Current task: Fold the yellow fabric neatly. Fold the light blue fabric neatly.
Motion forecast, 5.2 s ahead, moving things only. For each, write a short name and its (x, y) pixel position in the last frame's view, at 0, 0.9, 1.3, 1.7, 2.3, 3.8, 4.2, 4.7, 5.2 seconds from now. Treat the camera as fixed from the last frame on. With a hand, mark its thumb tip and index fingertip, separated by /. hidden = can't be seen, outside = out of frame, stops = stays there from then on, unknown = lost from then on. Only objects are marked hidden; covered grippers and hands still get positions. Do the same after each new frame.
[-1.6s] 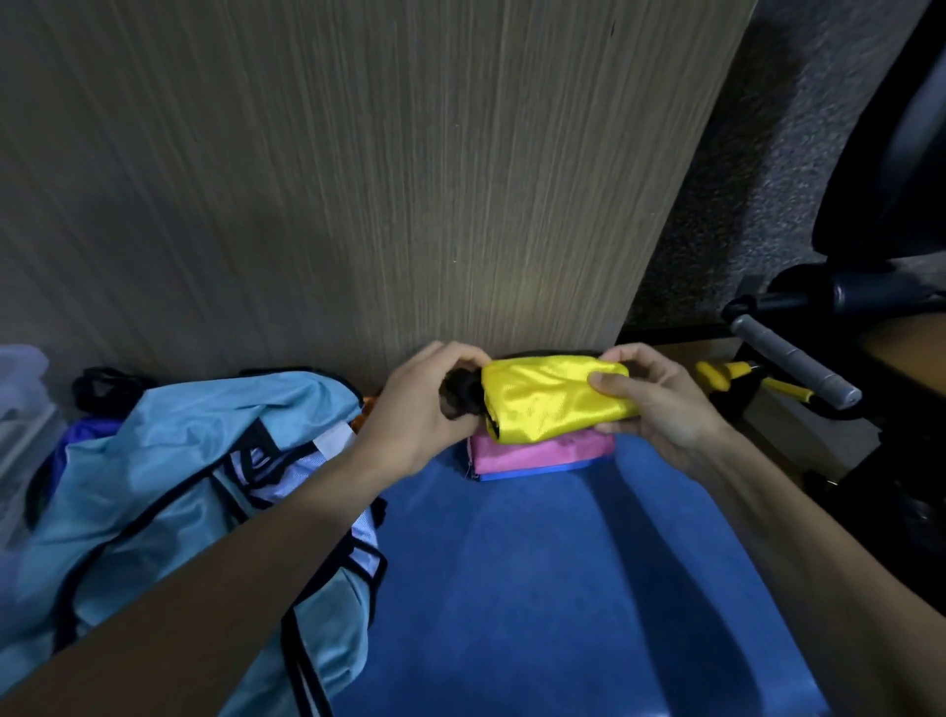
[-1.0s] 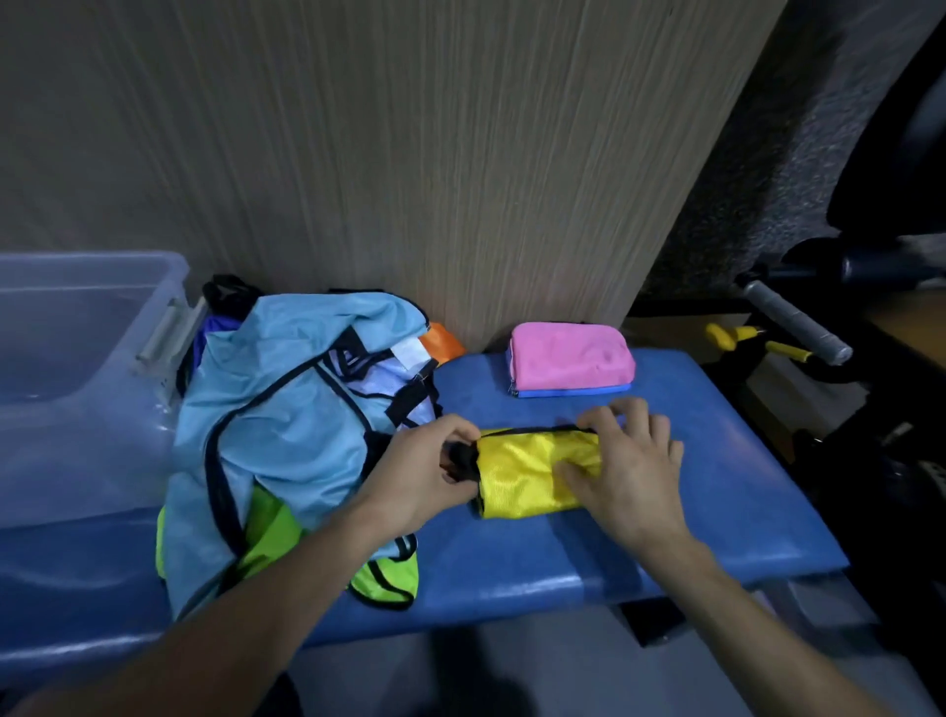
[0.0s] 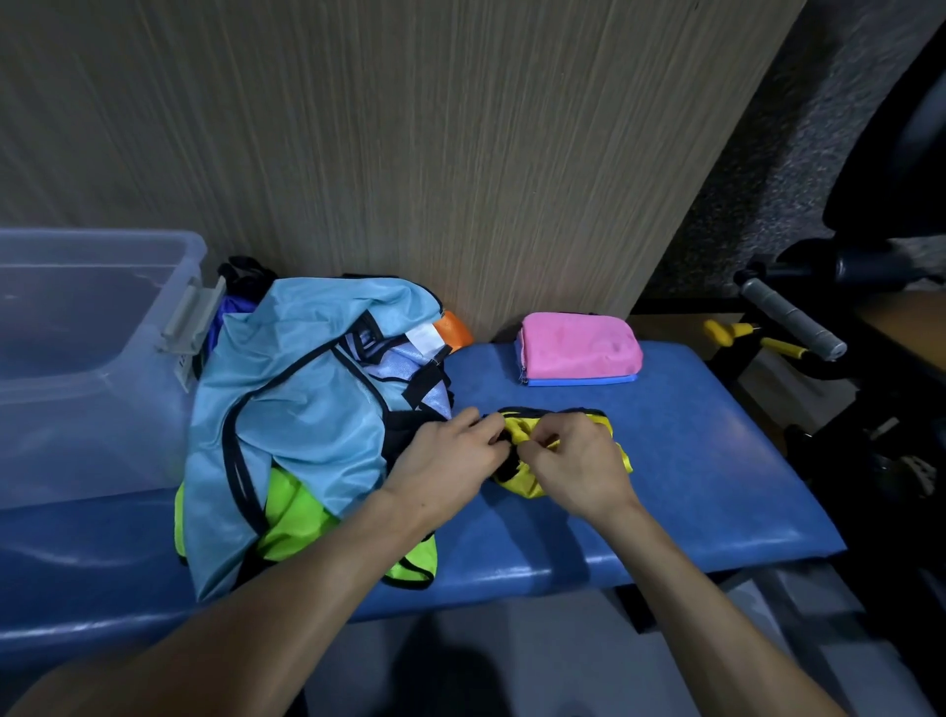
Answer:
yellow fabric with black trim: (559, 448) (568, 444) (569, 444) (565, 444) (576, 441) (576, 327) (581, 341) stops
light blue fabric with black trim: (300, 402) (300, 402) (300, 402) (300, 402) (300, 402) (300, 402) (300, 402) (328, 417) (394, 420)
left hand: (453, 478)/(476, 469) (530, 488)/(492, 487) (517, 425)/(490, 472) (518, 434)/(511, 375) (527, 434)/(521, 409) (566, 332)/(571, 312) (359, 343)/(353, 302) (280, 331)/(284, 345) (383, 380)/(367, 316)
right hand: (527, 443)/(532, 455) (528, 446)/(515, 455) (536, 457)/(511, 438) (590, 426)/(603, 433) (576, 398)/(595, 415) (588, 330)/(582, 315) (511, 359)/(515, 345) (367, 438)/(390, 382) (523, 326)/(511, 350)

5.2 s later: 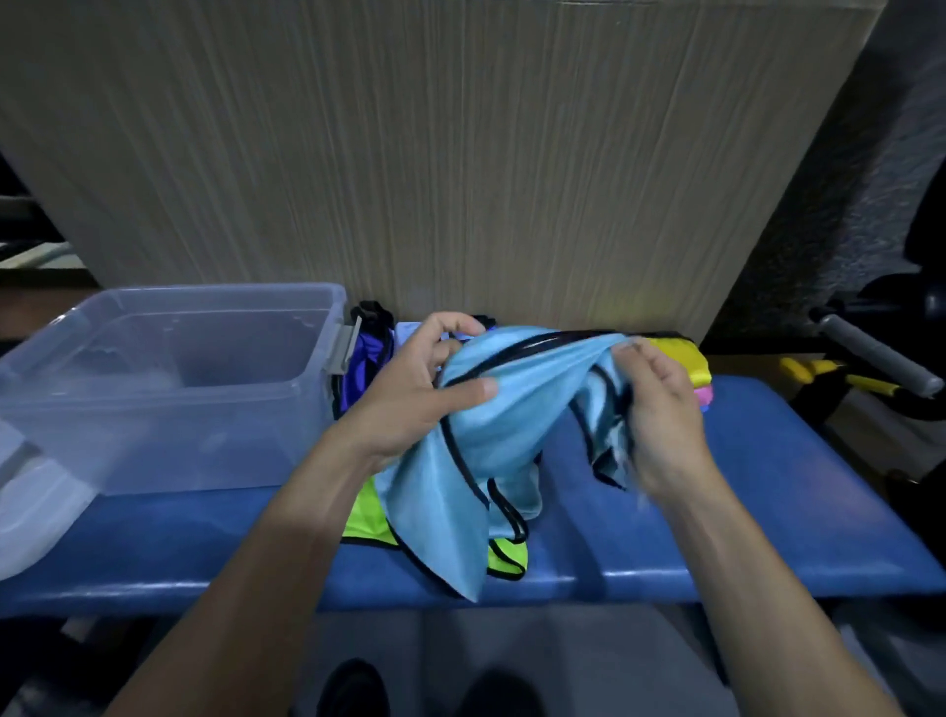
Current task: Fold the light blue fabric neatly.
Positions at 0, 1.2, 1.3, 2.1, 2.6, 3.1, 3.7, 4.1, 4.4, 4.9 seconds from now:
light blue fabric with black trim: (495, 429) (625, 456) (638, 444) (546, 448) (550, 438) (570, 424) (584, 483) (616, 471) (688, 420) (665, 410)
left hand: (498, 389)/(485, 341) (602, 437)/(587, 383) (587, 459)/(570, 446) (524, 302)/(525, 291) (465, 380)/(479, 360) (507, 476)/(520, 440) (581, 410)/(578, 426) (587, 416)/(583, 419) (564, 392)/(553, 406) (449, 156)/(457, 145)
right hand: (607, 349)/(599, 366) (664, 364)/(669, 344) (731, 335)/(718, 317) (552, 474)/(591, 479) (608, 437)/(615, 417) (554, 469)/(568, 485) (593, 448)/(587, 424) (644, 408)/(649, 423) (830, 252)/(800, 258) outside

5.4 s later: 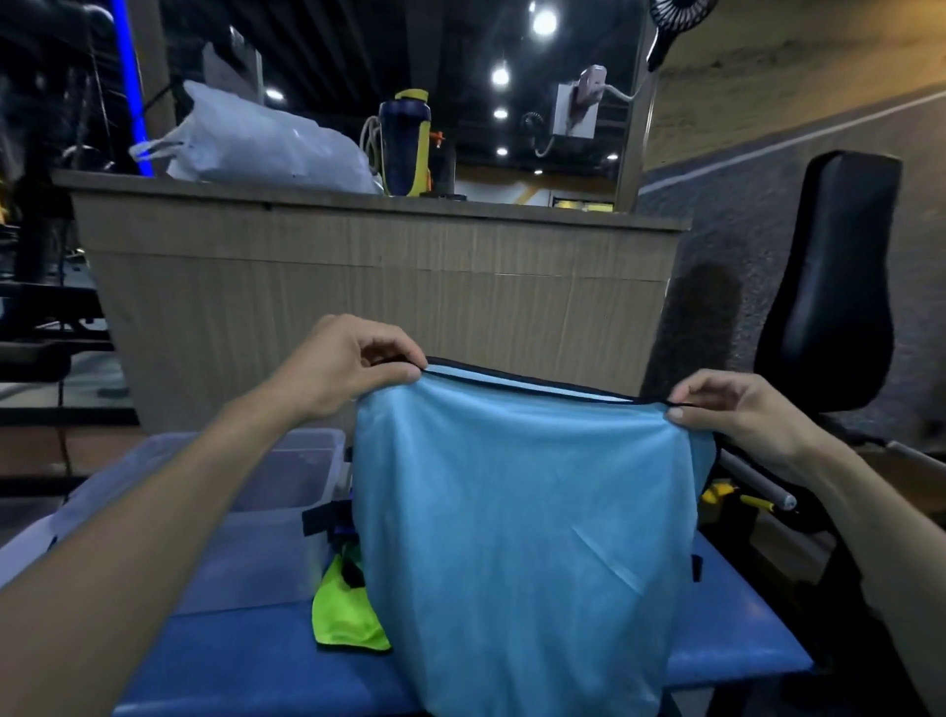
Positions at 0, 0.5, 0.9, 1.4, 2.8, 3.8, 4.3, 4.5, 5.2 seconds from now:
light blue fabric with black trim: (529, 532) (519, 501) (553, 481) (535, 511) (561, 543) (593, 529) (544, 545) (514, 556) (647, 608)
left hand: (417, 377)/(422, 369) (419, 305)/(416, 298) (408, 309)/(416, 292) (414, 333)/(411, 320) (517, 371)/(537, 320) (571, 415)/(557, 425) (502, 355)/(475, 346) (522, 335)/(498, 327) (716, 376)/(671, 395)
right hand: (665, 422)/(675, 407) (674, 416)/(667, 404) (732, 335)/(709, 319) (692, 364)/(665, 364) (607, 339)/(575, 313) (633, 318)/(602, 299) (624, 361)/(597, 337) (627, 377)/(594, 362) (776, 418)/(757, 402)

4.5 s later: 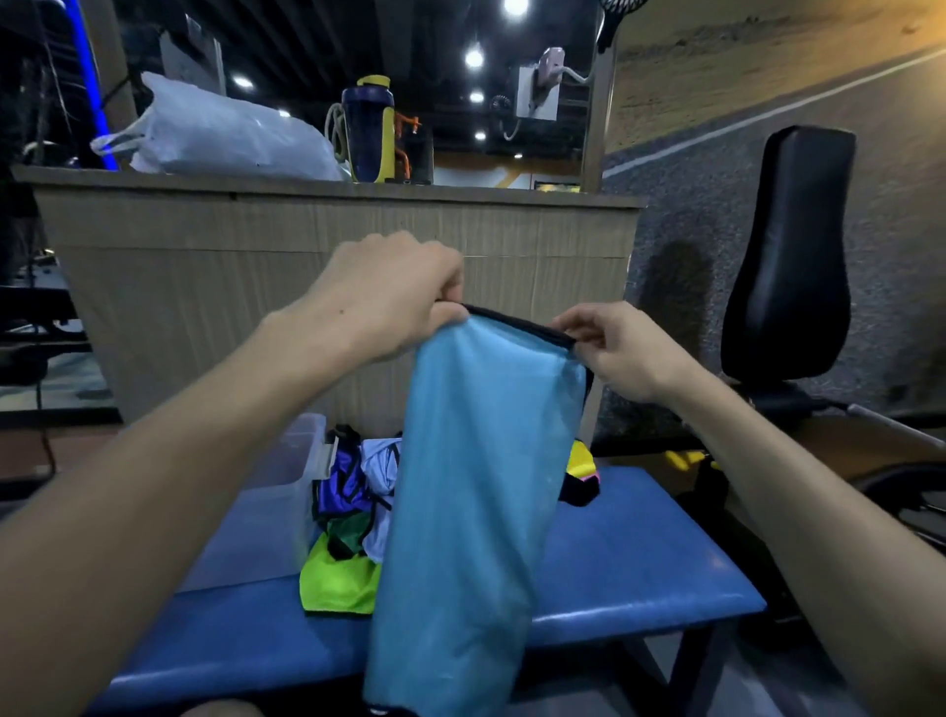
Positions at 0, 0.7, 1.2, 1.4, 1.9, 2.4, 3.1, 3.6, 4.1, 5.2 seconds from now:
light blue fabric with black trim: (476, 510) (597, 550) (675, 460) (528, 494) (546, 553) (542, 565) (513, 551) (526, 574) (539, 579) (504, 574)
left hand: (472, 307)/(451, 300) (649, 337)/(612, 357) (561, 319)/(551, 349) (429, 435)/(421, 456) (379, 527)/(364, 539) (396, 542)/(368, 551) (365, 514)/(353, 534) (394, 530)/(373, 555) (385, 543)/(370, 535) (593, 576)/(587, 579)
right hand: (579, 345)/(549, 333) (714, 376)/(696, 362) (619, 307)/(595, 302) (478, 400)/(455, 400) (413, 491)/(395, 492) (459, 500)/(479, 513) (429, 486)/(445, 494) (454, 519)/(467, 511) (604, 533)/(621, 534) (750, 577)/(752, 596)

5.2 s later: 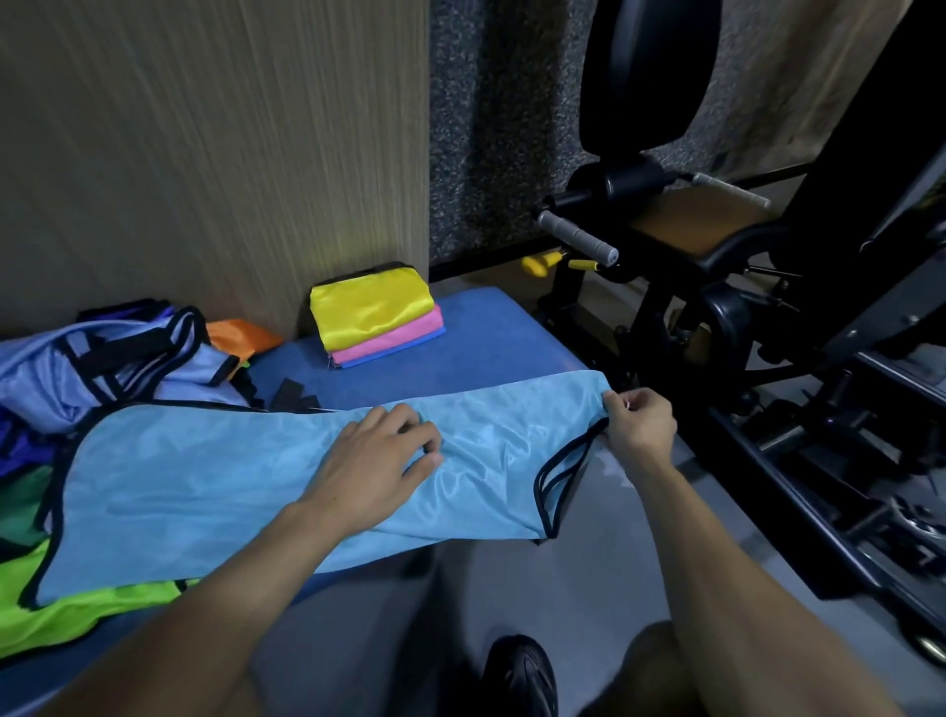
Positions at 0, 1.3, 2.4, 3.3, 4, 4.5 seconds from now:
light blue fabric with black trim: (318, 480) (333, 480) (389, 476) (377, 475) (346, 450) (395, 439)
left hand: (437, 453)/(431, 457) (523, 341)/(526, 333) (592, 329)/(575, 313) (488, 351)/(486, 327) (458, 446)/(453, 440) (238, 433)/(253, 408)
right hand: (616, 392)/(618, 411) (528, 340)/(528, 328) (576, 326)/(583, 302) (599, 334)/(590, 337) (586, 312)/(586, 309) (610, 305)/(597, 293)

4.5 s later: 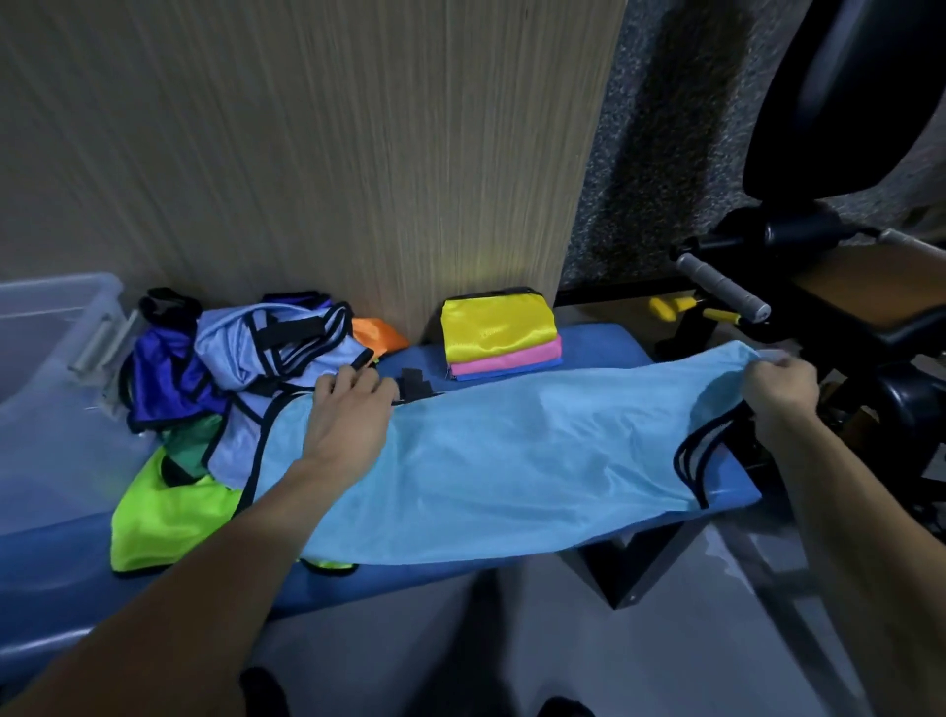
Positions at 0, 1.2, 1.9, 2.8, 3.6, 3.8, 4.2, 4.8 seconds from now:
light blue fabric with black trim: (495, 461) (428, 480) (412, 476) (412, 485) (410, 481) (414, 479) (426, 473) (416, 463)
left hand: (360, 421)/(376, 402) (329, 388)/(329, 393) (303, 374)/(282, 401) (307, 383)/(287, 406) (304, 384)/(285, 408) (305, 382)/(288, 407) (458, 495)/(454, 455) (477, 547)/(472, 536)
right hand: (759, 371)/(743, 354) (314, 456)/(294, 425) (480, 430)/(473, 409) (466, 428)/(491, 417) (474, 406)/(486, 406) (480, 427)/(487, 417) (478, 433)/(479, 422) (503, 427)/(521, 424)

